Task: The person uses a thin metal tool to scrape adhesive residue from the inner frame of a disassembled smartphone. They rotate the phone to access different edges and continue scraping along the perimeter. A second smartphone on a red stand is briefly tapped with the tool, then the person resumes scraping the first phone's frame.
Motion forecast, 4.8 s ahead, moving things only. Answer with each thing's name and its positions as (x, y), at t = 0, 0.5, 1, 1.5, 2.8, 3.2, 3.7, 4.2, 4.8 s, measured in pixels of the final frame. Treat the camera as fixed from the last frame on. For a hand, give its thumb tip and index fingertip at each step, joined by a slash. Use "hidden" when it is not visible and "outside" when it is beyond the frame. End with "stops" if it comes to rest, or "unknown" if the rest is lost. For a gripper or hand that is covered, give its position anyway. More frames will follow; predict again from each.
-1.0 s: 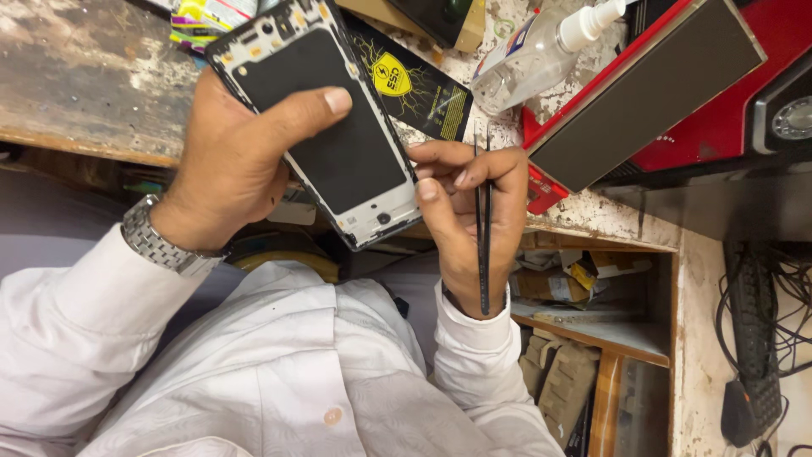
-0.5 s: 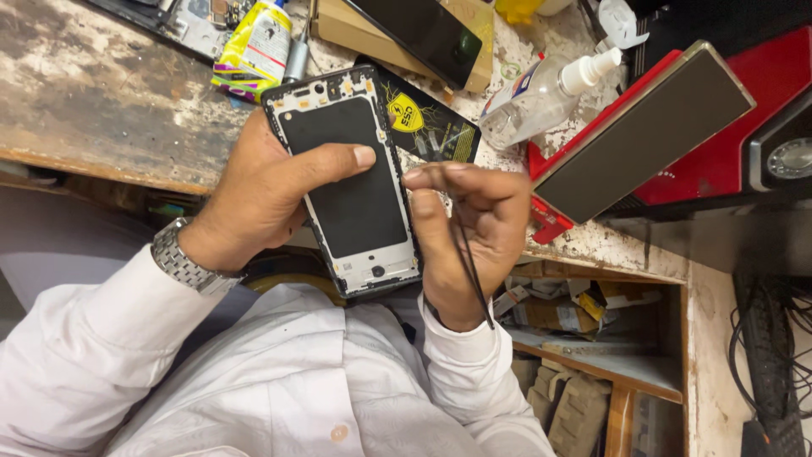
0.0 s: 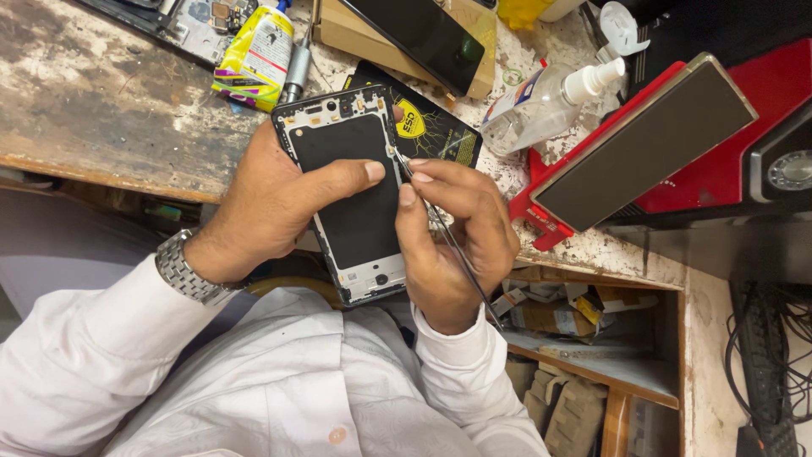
thin black metal tweezers: (449, 241) (443, 238) (444, 233) (449, 230) (456, 228) (451, 214) (450, 224) (447, 220) (451, 211)
right hand: (405, 187)/(422, 181) (401, 180)/(413, 180) (401, 172)/(413, 172) (406, 181)/(422, 181) (409, 178)/(438, 194) (410, 172)/(438, 181) (408, 181)/(433, 192) (405, 171)/(431, 187) (404, 167)/(430, 177)

